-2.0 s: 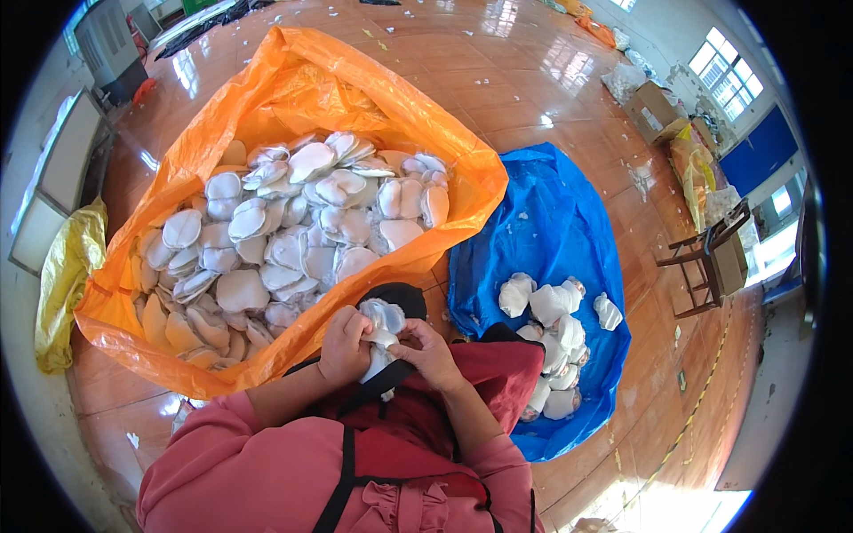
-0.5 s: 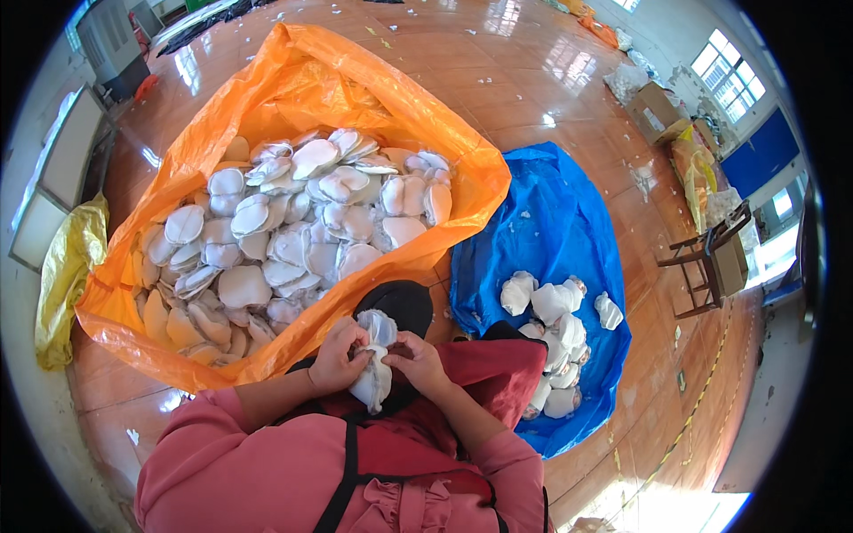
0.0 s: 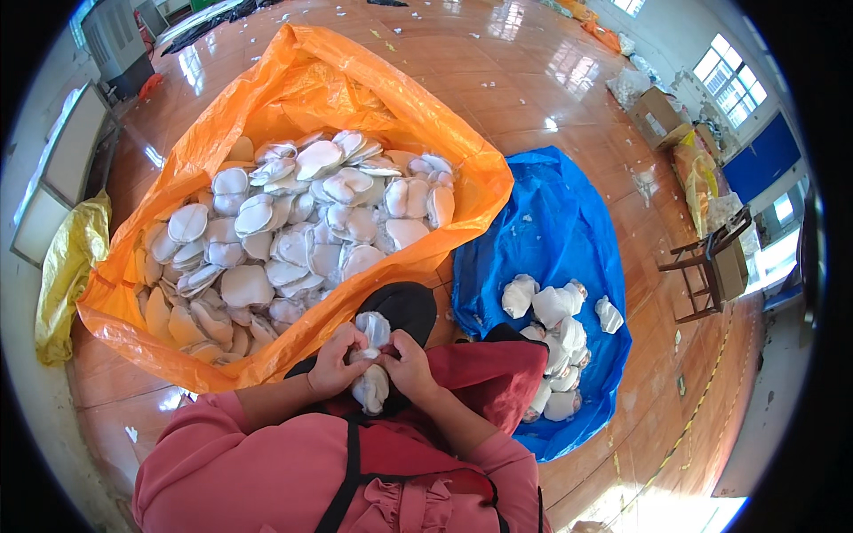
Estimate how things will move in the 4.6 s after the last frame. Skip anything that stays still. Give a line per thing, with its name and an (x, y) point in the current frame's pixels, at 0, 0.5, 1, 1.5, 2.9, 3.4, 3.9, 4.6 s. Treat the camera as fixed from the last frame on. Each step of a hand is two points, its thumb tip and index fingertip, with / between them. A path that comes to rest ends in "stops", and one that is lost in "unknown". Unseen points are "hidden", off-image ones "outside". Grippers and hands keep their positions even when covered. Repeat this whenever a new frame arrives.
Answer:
left hand: (368, 360)/(363, 350) (366, 357)/(362, 351) (359, 356)/(357, 351) (363, 361)/(363, 354) (382, 341)/(387, 334) (381, 339)/(386, 335) (380, 341)/(381, 332) (384, 324)/(384, 320)
right hand: (374, 356)/(381, 345) (378, 357)/(385, 347) (374, 356)/(380, 349) (375, 353)/(379, 346) (385, 360)/(394, 361) (383, 366)/(388, 353) (387, 363)/(394, 360) (378, 359)/(391, 343)

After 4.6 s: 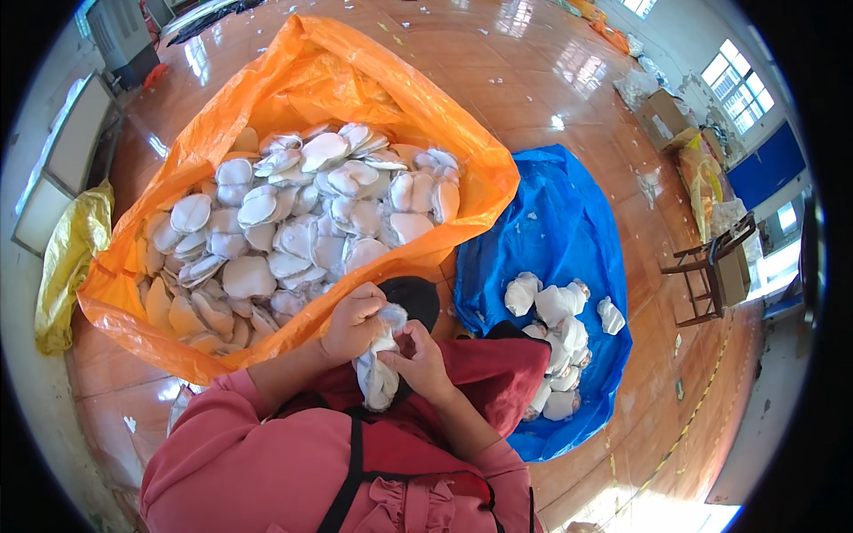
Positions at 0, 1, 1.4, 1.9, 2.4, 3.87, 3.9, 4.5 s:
white fabric pad bundle: (380, 357) (386, 333) (399, 298) (393, 323) (398, 362) (415, 398) (417, 398) (414, 407)
left hand: (387, 319)/(387, 315) (389, 290)/(381, 291) (379, 257)/(375, 259) (386, 292)/(393, 282) (396, 315)/(400, 308) (393, 401)/(400, 383) (392, 403)/(399, 384) (374, 409)/(388, 390)
right hand: (379, 354)/(393, 338) (387, 331)/(399, 326) (401, 353)/(402, 347) (415, 327)/(416, 307) (411, 345)/(402, 353) (420, 383)/(421, 387) (420, 384)/(422, 388) (410, 394)/(395, 388)

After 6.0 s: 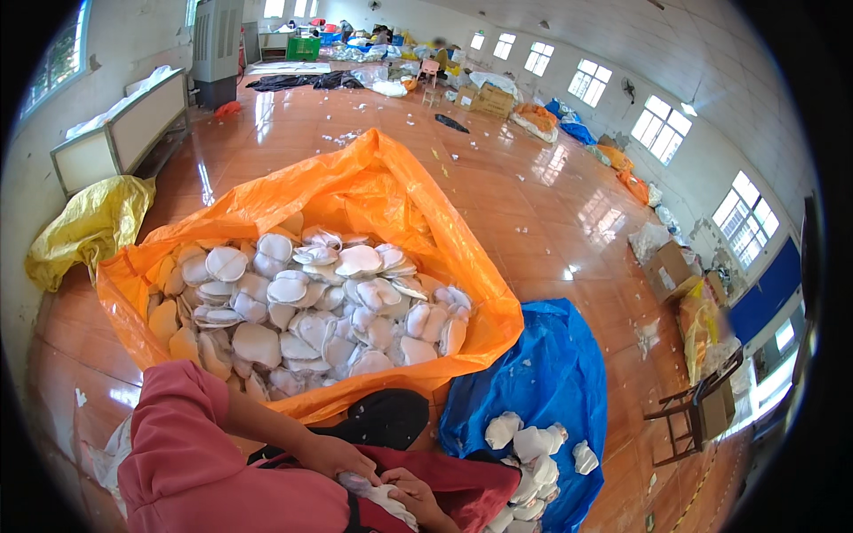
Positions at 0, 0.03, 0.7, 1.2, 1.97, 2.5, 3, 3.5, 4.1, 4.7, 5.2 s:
white fabric pad bundle: (378, 497) (379, 497) (385, 498) (387, 499) (382, 502) (392, 493) (411, 460) (405, 455) (401, 449) (399, 458) (403, 444)
left hand: (340, 491)/(383, 486) (340, 490)/(383, 485) (361, 499)/(364, 497) (375, 499)/(367, 501) (348, 498)/(381, 495) (376, 481)/(390, 472) (406, 446)/(420, 434) (409, 433)/(412, 429) (406, 429)/(405, 421) (402, 441)/(407, 431) (419, 409)/(393, 413)
right hand: (388, 492)/(384, 485) (388, 492)/(383, 481) (386, 485)/(386, 490) (387, 486)/(381, 483) (389, 505)/(393, 511) (401, 489)/(408, 498) (421, 454)/(432, 461) (417, 449)/(426, 456) (405, 452)/(416, 440) (395, 459)/(413, 454) (400, 446)/(412, 439)

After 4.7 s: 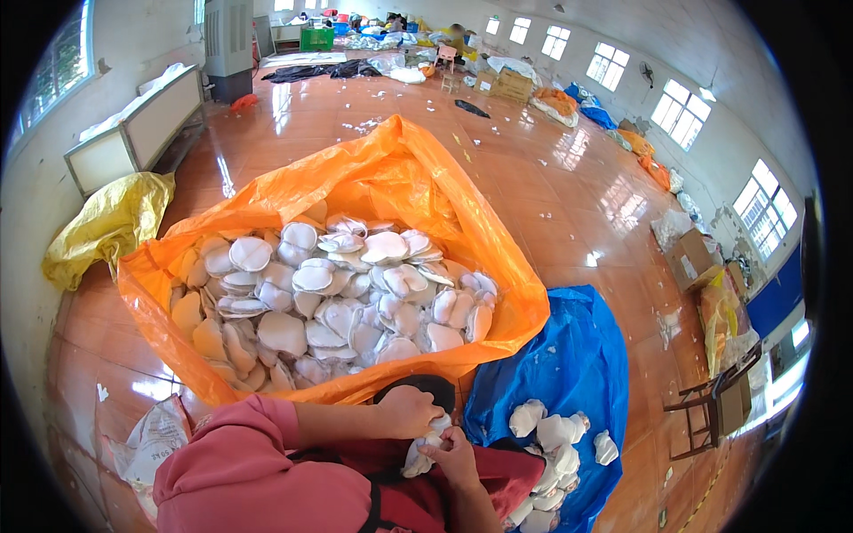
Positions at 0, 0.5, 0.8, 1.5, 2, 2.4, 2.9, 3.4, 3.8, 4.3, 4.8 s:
white fabric pad bundle: (425, 446) (429, 432) (433, 432) (445, 425) (436, 435) (420, 428) stops
left hand: (429, 429)/(434, 419) (446, 396)/(420, 400) (448, 392)/(420, 398) (453, 407)/(434, 399) (448, 424)/(460, 396) (446, 406)/(445, 387) (445, 404)/(443, 388) (441, 398)/(436, 381) (450, 393)/(439, 379) (445, 391)/(444, 380) (439, 384)/(440, 376)
right hand: (420, 447)/(439, 442) (426, 434)/(438, 427) (430, 436)/(443, 425) (450, 425)/(460, 421) (438, 429)/(444, 421) (430, 427)/(439, 417) (411, 430)/(434, 415) (410, 430)/(428, 425) (416, 426)/(437, 411) (424, 434)/(439, 416) (429, 435)/(440, 425)

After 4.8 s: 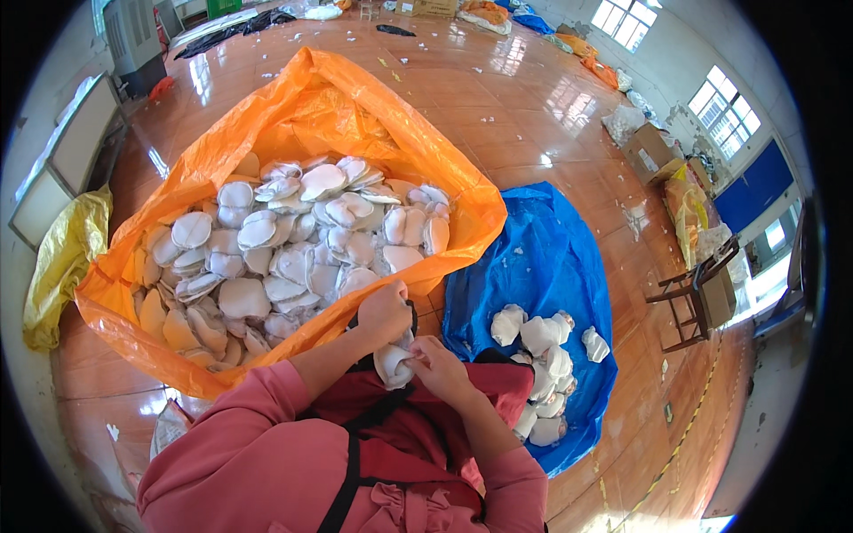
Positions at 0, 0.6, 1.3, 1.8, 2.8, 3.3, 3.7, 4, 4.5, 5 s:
white fabric pad bundle: (395, 356) (399, 356) (412, 379) (394, 381) (405, 385) (402, 369) (397, 383) (402, 376) (406, 367) (421, 358)
left hand: (403, 308)/(401, 299) (407, 301)/(405, 294) (395, 370)/(425, 345) (392, 361)/(403, 354) (400, 387)/(416, 371) (405, 377)/(411, 356) (400, 373)/(418, 372) (399, 353)/(422, 361) (402, 369)/(413, 339) (416, 394)/(419, 359)
right hand: (404, 364)/(413, 351) (392, 359)/(412, 345) (418, 380)/(424, 361) (404, 387)/(410, 372) (432, 382)/(432, 380) (416, 388)/(427, 377) (421, 407)/(433, 396) (415, 398)/(435, 385) (432, 382)/(442, 373) (428, 364)/(444, 347)

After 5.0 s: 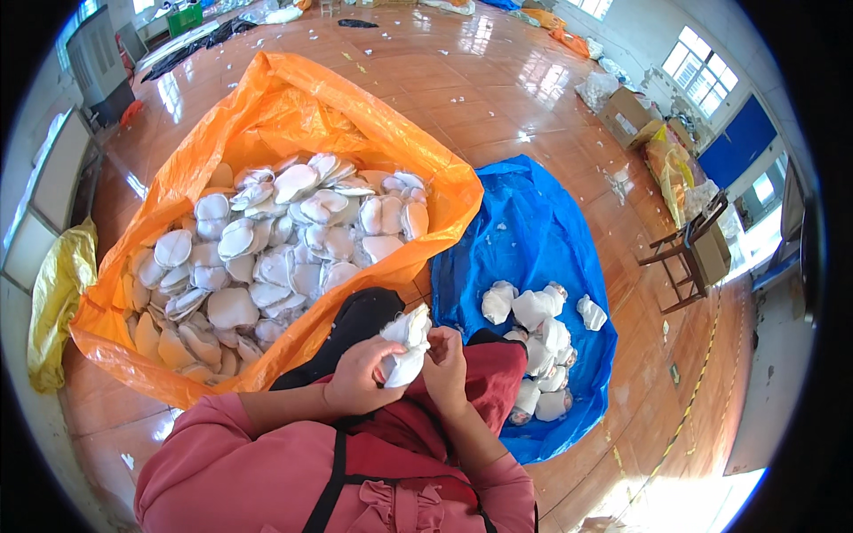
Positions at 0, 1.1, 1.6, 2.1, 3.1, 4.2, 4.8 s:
white fabric pad bundle: (405, 346) (387, 403) (392, 400) (412, 355) (407, 365) (376, 384) (384, 403)
left hand: (404, 383)/(401, 347) (366, 406)/(391, 396) (380, 398)/(399, 391) (409, 386)/(424, 364) (394, 379)/(394, 362) (388, 367)/(389, 365) (389, 387)/(391, 385)
right hand: (414, 351)/(428, 333) (398, 402)/(392, 385) (407, 409)/(399, 395) (424, 366)/(437, 331) (418, 378)/(421, 356) (395, 383)/(399, 358) (387, 385)/(393, 373)

